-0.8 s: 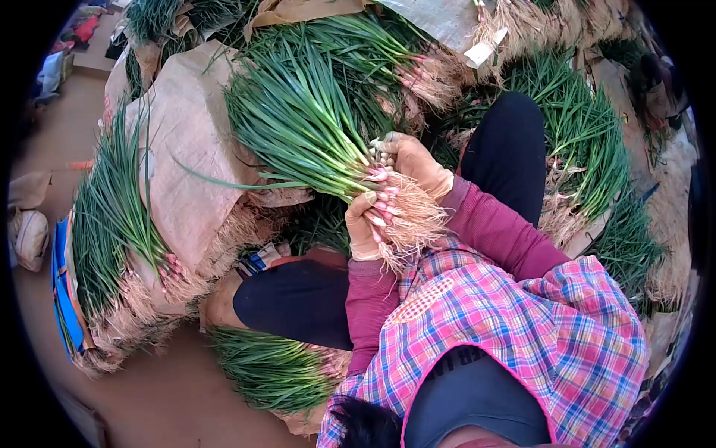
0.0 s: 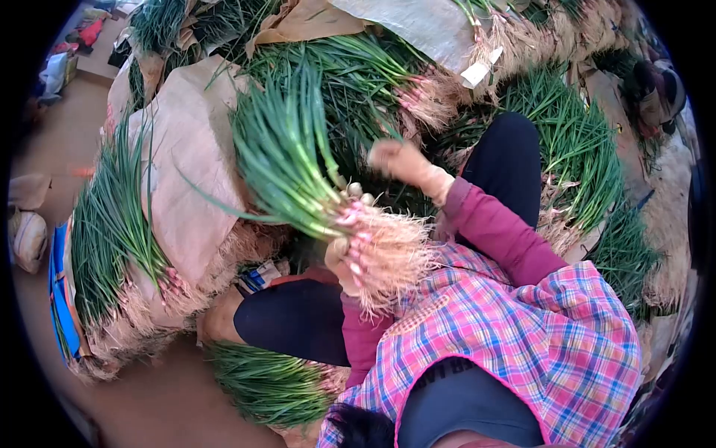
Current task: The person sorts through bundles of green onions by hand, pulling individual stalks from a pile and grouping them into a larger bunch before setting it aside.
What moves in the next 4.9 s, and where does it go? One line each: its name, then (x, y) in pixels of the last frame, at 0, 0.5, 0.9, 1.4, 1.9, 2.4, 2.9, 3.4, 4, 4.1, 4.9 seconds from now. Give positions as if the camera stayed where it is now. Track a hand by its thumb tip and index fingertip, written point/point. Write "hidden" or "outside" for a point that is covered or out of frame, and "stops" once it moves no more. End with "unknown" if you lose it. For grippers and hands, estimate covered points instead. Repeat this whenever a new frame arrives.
large bunch of green onions: (324, 190) (320, 174) (331, 173) (323, 184) (334, 176) (327, 175) (329, 181) (320, 180) (330, 177) stops
single green onion stalk: hidden (372, 81) (360, 123) hidden hidden hidden hidden hidden hidden hidden hidden
single green onion stalk: hidden hidden hidden (396, 63) (384, 123) (359, 133) (354, 139) hidden hidden hidden hidden
single green onion stalk: hidden hidden hidden hidden hidden hidden hidden (372, 79) (352, 143) hidden hidden
left hand: (337, 235)/(340, 196) (362, 213)/(361, 177) (367, 208)/(381, 196) (352, 231)/(352, 186) (381, 209)/(393, 189) (366, 219)/(378, 192) (361, 223)/(367, 192) (355, 218)/(353, 168) (360, 215)/(371, 192) (359, 217)/(370, 192) (364, 219)/(377, 199)
right hand: (370, 171)/(370, 171) (391, 110)/(395, 106) (367, 147)/(365, 157) (411, 80)/(413, 75) (390, 144)/(387, 147) (379, 142)/(371, 146) (375, 142)/(375, 153) (388, 98)/(393, 97) (377, 132)/(377, 137) (379, 129)/(384, 129) (362, 146)/(357, 158)

